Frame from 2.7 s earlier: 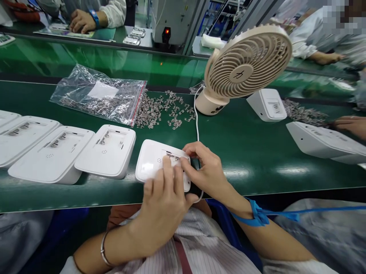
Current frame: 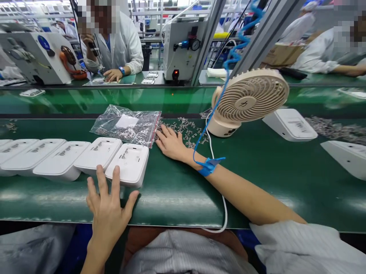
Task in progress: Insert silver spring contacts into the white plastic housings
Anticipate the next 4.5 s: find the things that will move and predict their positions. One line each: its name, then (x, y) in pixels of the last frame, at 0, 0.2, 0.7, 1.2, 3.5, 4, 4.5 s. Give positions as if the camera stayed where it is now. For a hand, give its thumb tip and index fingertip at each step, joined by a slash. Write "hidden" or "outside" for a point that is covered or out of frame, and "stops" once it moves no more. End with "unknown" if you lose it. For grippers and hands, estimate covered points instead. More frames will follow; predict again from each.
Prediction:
clear plastic zip bag: (127, 125) (127, 125) (123, 126) (127, 125) (274, 143) (300, 155) (287, 149)
left hand: (133, 188)/(116, 167) (133, 188)/(117, 168) (129, 190)/(110, 169) (100, 123)/(96, 126) (225, 187)/(245, 158) (266, 169)/(266, 143) (254, 178)/(261, 160)
right hand: (157, 142)/(156, 132) (161, 135)/(155, 129) (135, 137)/(131, 126) (128, 142)/(124, 122) (302, 156)/(276, 156) (300, 169)/(276, 156) (266, 147)/(273, 128)

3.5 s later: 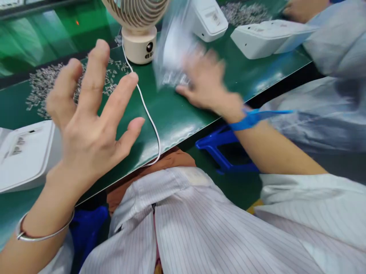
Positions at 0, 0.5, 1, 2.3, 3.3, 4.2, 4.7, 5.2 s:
clear plastic zip bag: (176, 46) (187, 46) (186, 55) (191, 60) (213, 91) (202, 88) (175, 57) (174, 33)
beige desk fan: (137, 15) (137, 15) (137, 15) (137, 15) (137, 15) (137, 15) (137, 15) outside
left hand: (136, 125)/(132, 75) (179, 84)/(174, 53) (179, 100)/(181, 79) (173, 72)/(179, 44) (189, 144)/(198, 103) (180, 91)/(186, 82) (175, 85)/(172, 76) (172, 77)/(169, 65)
right hand: (205, 53)/(190, 68) (200, 67)/(185, 65) (180, 61)/(181, 32) (217, 54)/(212, 63) (217, 130)/(214, 96) (211, 79)/(211, 75) (164, 42)/(169, 26) (127, 45)/(129, 30)

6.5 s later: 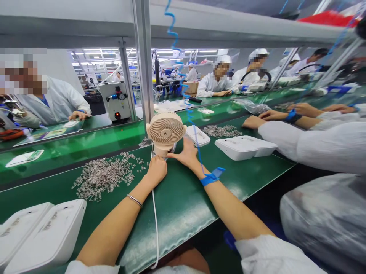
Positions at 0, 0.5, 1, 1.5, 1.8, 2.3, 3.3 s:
white plastic housing: (236, 148) (231, 164) (150, 223) outside (92, 261) (98, 249) (106, 239)
silver spring contact: hidden hidden hidden (144, 175) (143, 180) (133, 216) (137, 217)
left hand: (166, 165)/(163, 160) (171, 166)/(166, 159) (165, 241)/(162, 216) outside/(114, 254) outside/(109, 264) (140, 254)/(131, 233) (150, 243)/(142, 229)
right hand: (168, 152)/(180, 137) (228, 170)/(238, 160) (180, 226)/(171, 193) (146, 175)/(143, 179) (145, 180)/(143, 182) (138, 220)/(136, 224) (144, 221)/(135, 220)

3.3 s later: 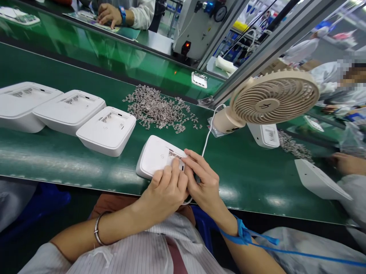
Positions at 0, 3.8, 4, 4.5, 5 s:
white plastic housing: (162, 161) (67, 123) stops
white plastic housing: (320, 180) (283, 169) (204, 176) (186, 164) (174, 144)
silver spring contact: hidden hidden hidden (185, 121) (199, 129)
left hand: (184, 184)/(180, 170) (168, 157)/(175, 126) (178, 210)/(205, 160) (173, 195)/(174, 159) (169, 166)/(175, 146)
right hand: (188, 167)/(180, 161) (281, 176)/(294, 163) (214, 203)/(219, 163) (188, 121)/(182, 124) (202, 129)/(201, 129)

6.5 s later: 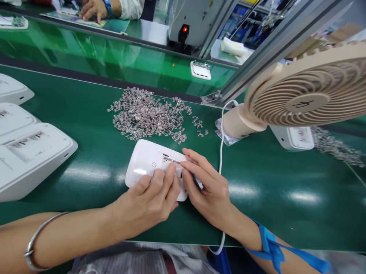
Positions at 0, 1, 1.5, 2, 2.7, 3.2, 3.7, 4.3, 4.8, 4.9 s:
white plastic housing: (157, 169) (81, 167) (88, 143) (74, 146) stops
white plastic housing: (295, 138) (295, 138) (299, 135) (260, 172) (150, 180) (160, 176) (178, 197) (188, 190) (180, 182) (158, 171)
silver spring contact: hidden hidden hidden hidden (205, 133) (207, 135) (213, 135) (208, 146) (214, 147) (203, 156)
left hand: (175, 199)/(177, 176) (134, 158)/(113, 154) (151, 163)/(141, 141) (186, 230)/(221, 212) (189, 236)/(154, 172) (185, 239)/(157, 165) (144, 177)/(166, 169) (168, 229)/(166, 197) (168, 199)/(173, 189) (170, 200)/(170, 186)

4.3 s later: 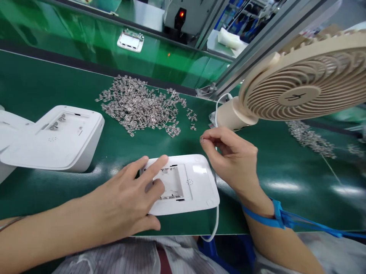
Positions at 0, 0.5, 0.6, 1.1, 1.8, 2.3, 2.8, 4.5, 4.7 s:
white plastic housing: (10, 135) (10, 135) (10, 135) (10, 135) (10, 135) (10, 135) (10, 135) hidden outside
white plastic housing: (180, 184) (170, 178) (148, 167) (150, 168) (149, 169) (151, 166) (151, 167) (93, 171) (79, 150)
silver spring contact: (201, 139) (207, 140) (195, 149) (171, 159) (171, 160) (172, 158) (172, 157) hidden hidden
left hand: (159, 223)/(158, 191) (159, 194)/(165, 183) (162, 195)/(162, 181) (164, 199)/(168, 176) (169, 197)/(172, 174) (169, 193)/(175, 173) (168, 194)/(173, 171) unknown
right hand: (205, 140)/(201, 144) (209, 144)/(207, 142) (199, 151)/(197, 152) (182, 161)/(172, 164) (180, 160)/(171, 167) (181, 158)/(174, 164) (180, 173)/(172, 159) (92, 222)/(89, 181) (68, 195)/(75, 154)

